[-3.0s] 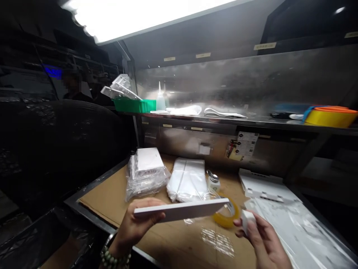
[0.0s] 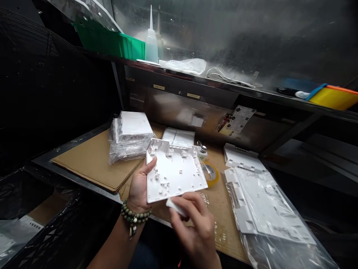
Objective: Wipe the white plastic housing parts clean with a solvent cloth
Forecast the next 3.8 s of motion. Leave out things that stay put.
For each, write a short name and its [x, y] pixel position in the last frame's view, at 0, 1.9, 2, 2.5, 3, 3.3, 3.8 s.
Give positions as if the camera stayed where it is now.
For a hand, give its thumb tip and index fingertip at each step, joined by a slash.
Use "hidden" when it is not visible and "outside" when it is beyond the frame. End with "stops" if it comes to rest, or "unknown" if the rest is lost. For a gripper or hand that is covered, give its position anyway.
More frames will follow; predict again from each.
white plastic housing panel: [175, 172] [154, 184] [151, 189] [154, 196] [156, 196] [159, 195] [168, 198]
small folded white cloth: [176, 207] [227, 187] [223, 180] [213, 172] [228, 176] [222, 174] [192, 168]
left hand: [158, 159]/[166, 153] [122, 172]/[142, 164] [120, 176]/[134, 166] [127, 178]/[136, 164] [131, 178]/[141, 167] [135, 177]/[146, 168] [160, 184]/[157, 163]
right hand: [174, 210]/[171, 202] [222, 188]/[223, 182] [220, 184]/[221, 177] [213, 174]/[211, 168] [226, 177]/[226, 171] [221, 178]/[221, 170] [197, 177]/[195, 167]

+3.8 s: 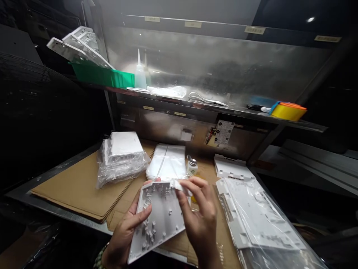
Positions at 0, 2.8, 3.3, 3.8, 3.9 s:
white plastic housing panel: [158, 218] hidden hidden [221, 237] [242, 238]

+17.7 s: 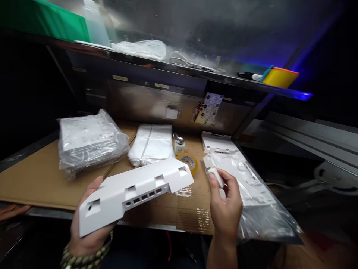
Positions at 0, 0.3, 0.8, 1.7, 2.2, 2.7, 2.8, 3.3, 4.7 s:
white plastic housing panel: [137, 187] [140, 186] [134, 185] [139, 182] [136, 178] [135, 191] [135, 191] [144, 191] [109, 182]
small folded white cloth: [216, 180] [208, 185] [156, 195] [167, 189] [201, 179] [197, 178] [195, 177] [200, 177] [180, 139]
right hand: [212, 175]/[215, 171] [202, 182]/[213, 175] [154, 198]/[155, 188] [162, 187]/[164, 181] [202, 178]/[201, 175] [198, 177]/[194, 174] [197, 176]/[193, 174] [201, 181]/[200, 177] [178, 137]/[181, 139]

